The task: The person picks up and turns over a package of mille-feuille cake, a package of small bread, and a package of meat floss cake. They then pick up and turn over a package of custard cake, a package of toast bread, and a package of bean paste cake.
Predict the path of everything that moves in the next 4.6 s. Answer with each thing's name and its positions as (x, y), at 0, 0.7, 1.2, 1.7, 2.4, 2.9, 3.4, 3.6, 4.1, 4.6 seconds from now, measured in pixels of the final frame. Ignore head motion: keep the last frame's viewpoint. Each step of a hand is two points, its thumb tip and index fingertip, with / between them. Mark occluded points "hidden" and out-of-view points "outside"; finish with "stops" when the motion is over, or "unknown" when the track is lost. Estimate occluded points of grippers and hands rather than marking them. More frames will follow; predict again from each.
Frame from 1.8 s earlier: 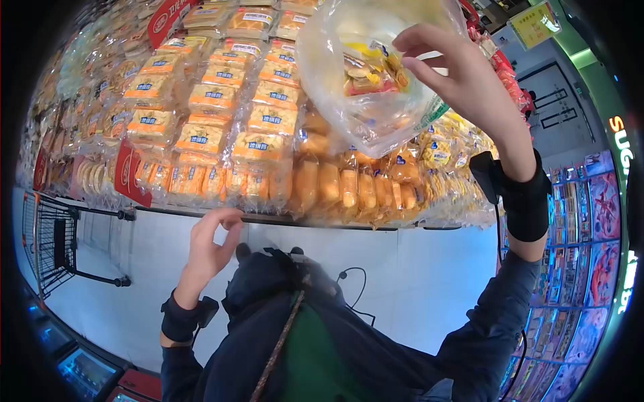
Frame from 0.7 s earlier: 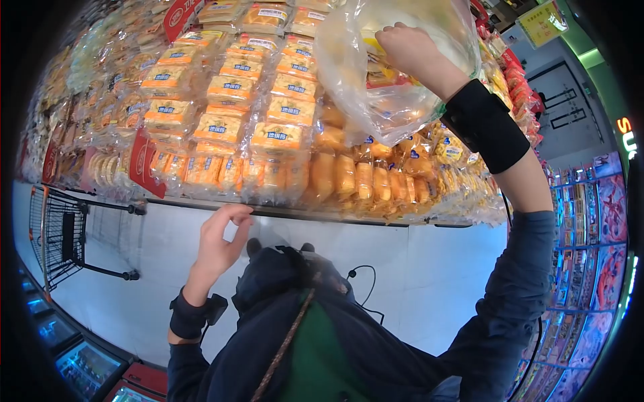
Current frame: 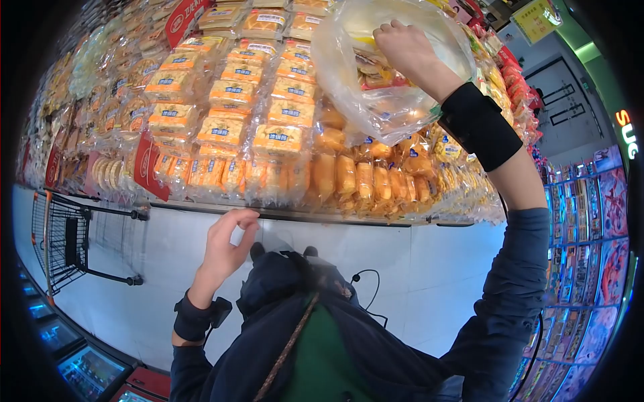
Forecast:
white and yellow mille-feuille cake package: hidden (386, 44) (449, 91) (434, 229) (423, 214) (420, 216) (425, 215) (422, 225) (401, 299) (418, 333)
left hand: (252, 227)/(254, 214) (257, 228)/(257, 216) (281, 222)/(286, 204) (379, 201)/(409, 229) (397, 227)/(391, 179) (410, 225)/(400, 188) (401, 219)/(390, 202) (397, 231)/(389, 219) (367, 310)/(366, 309) (404, 345)/(398, 336)
right hand: (391, 46)/(385, 40) (404, 36)/(406, 31) (497, 92)/(505, 84) (475, 239)/(483, 241) (452, 222)/(462, 184) (438, 219)/(439, 215) (448, 210)/(447, 208) (443, 220)/(442, 217) (424, 281)/(424, 278) (436, 321)/(436, 319)

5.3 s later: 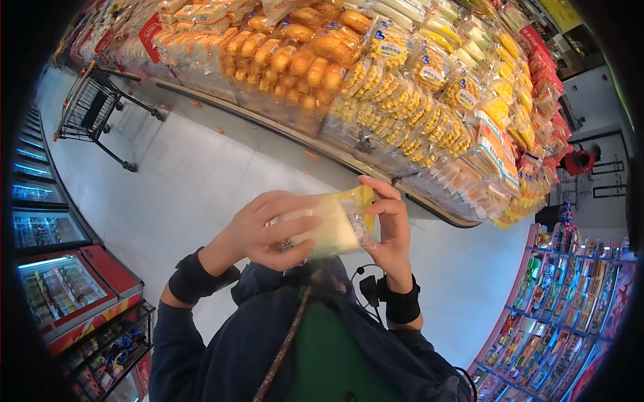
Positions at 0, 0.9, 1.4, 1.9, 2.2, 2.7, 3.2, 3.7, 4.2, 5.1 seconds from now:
white and yellow mille-feuille cake package: (327, 223) (428, 195) (428, 113) (406, 72) (465, 19) (450, 11) stops
left hand: (304, 240)/(310, 244) (408, 193)/(403, 171) (410, 113)/(406, 90) (386, 65)/(391, 51) (367, 49)/(370, 40) (356, 53)/(360, 40) (350, 55)/(355, 41) (347, 56)/(351, 42) (334, 45)/(338, 34) (351, 56)/(356, 49)
right hand: (350, 231)/(366, 209) (453, 195)/(451, 196) (434, 141)/(446, 97) (414, 100)/(407, 46) (465, 32)/(467, 7) (451, 19)/(445, 1) (444, 13)/outside (444, 14)/(441, 3) (484, 32)/(484, 20) (430, 106)/(430, 95)

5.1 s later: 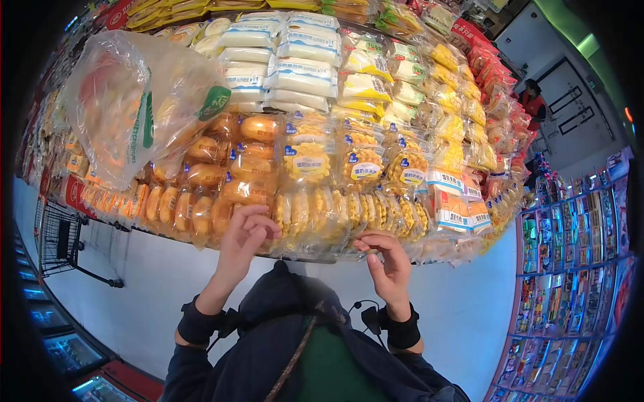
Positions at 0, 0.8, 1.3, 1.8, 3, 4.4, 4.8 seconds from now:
left hand: (263, 229)/(266, 208) (287, 282)/(287, 261) (274, 348)/(271, 332) (220, 338)/(217, 321) (130, 249)/(131, 234) (80, 238)/(82, 225) (79, 242)/(81, 229)
right hand: (368, 254)/(366, 239) (373, 301)/(370, 290) (346, 345)/(340, 339) (299, 335)/(294, 327) (170, 264)/(162, 257) (163, 107)/(171, 75) (165, 98)/(173, 77)

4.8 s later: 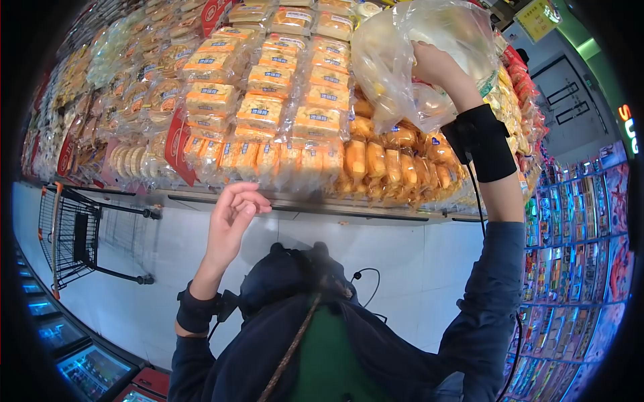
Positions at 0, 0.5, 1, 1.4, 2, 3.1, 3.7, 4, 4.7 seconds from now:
clear and yellow small bread package: hidden hidden hidden (467, 58) (415, 197) (374, 209) (370, 206) (360, 189) (358, 226)
left hand: (252, 206)/(256, 186) (247, 205)/(250, 185) (249, 202)/(253, 184) (266, 195)/(271, 175) (352, 205)/(367, 158) (336, 200)/(358, 183) (340, 219)/(343, 180) (331, 204)/(324, 161) (333, 216)/(337, 208)
right hand: (410, 66)/(412, 51) (394, 63)/(397, 57) (413, 42)/(417, 41) (486, 44)/(492, 41) (463, 185)/(464, 182) (408, 204)/(415, 205) (407, 190)/(409, 179) (423, 198)/(389, 179) (386, 231)/(392, 227)

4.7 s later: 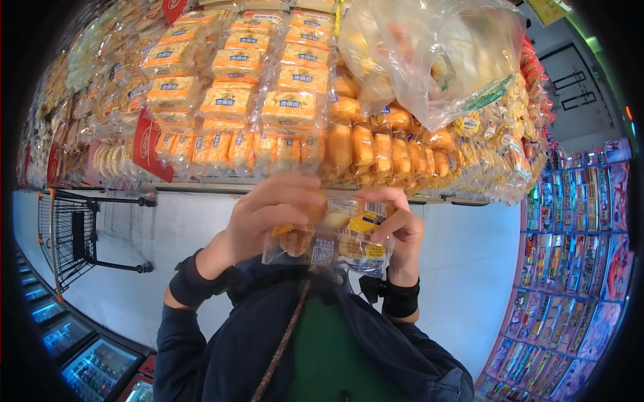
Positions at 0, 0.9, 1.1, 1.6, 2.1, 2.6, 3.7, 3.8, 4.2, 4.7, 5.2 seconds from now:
clear and yellow small bread package: (330, 236) (238, 194) (236, 193) (284, 214) (307, 198) (309, 184) (315, 205) (314, 206) (310, 203) (331, 175) (342, 201)
left hand: (302, 225)/(303, 219) (248, 169)/(305, 175) (245, 161)/(302, 182) (287, 206)/(323, 232) (275, 190)/(288, 162) (270, 190)/(278, 156) (290, 196)/(296, 169) (292, 197)/(296, 169) (289, 200)/(292, 174) (301, 221)/(298, 176) (295, 223)/(296, 198)
right hand: (365, 239)/(372, 236) (348, 275)/(325, 231) (348, 251)/(334, 211) (322, 239)/(324, 194) (340, 219)/(348, 182) (347, 214)/(354, 174) (366, 207)/(336, 191) (359, 212)/(338, 191) (347, 217)/(337, 191) (346, 209)/(350, 177) (344, 223)/(349, 188)

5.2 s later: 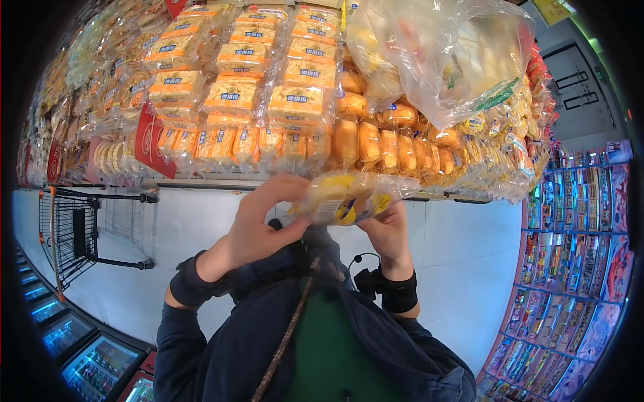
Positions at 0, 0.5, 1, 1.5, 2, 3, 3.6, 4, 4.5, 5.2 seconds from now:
clear and yellow small bread package: (350, 198) (338, 202) (337, 199) (347, 202) (382, 192) (401, 209) (281, 269) (201, 303) (136, 245) (112, 170)
left hand: (303, 221)/(304, 195) (298, 214)/(312, 217) (307, 222)/(303, 173) (311, 223)/(305, 164) (351, 214)/(348, 162) (383, 225)/(363, 202) (271, 295)/(246, 276) (199, 324)/(179, 307) (136, 269)/(122, 252) (103, 192)/(99, 171)
right hand: (351, 220)/(357, 185) (365, 226)/(359, 174) (366, 220)/(369, 180) (385, 216)/(372, 178) (421, 200)/(400, 172) (423, 223)/(406, 189) (302, 267)/(285, 238) (221, 304)/(203, 278) (149, 244)/(136, 222) (123, 179)/(117, 151)

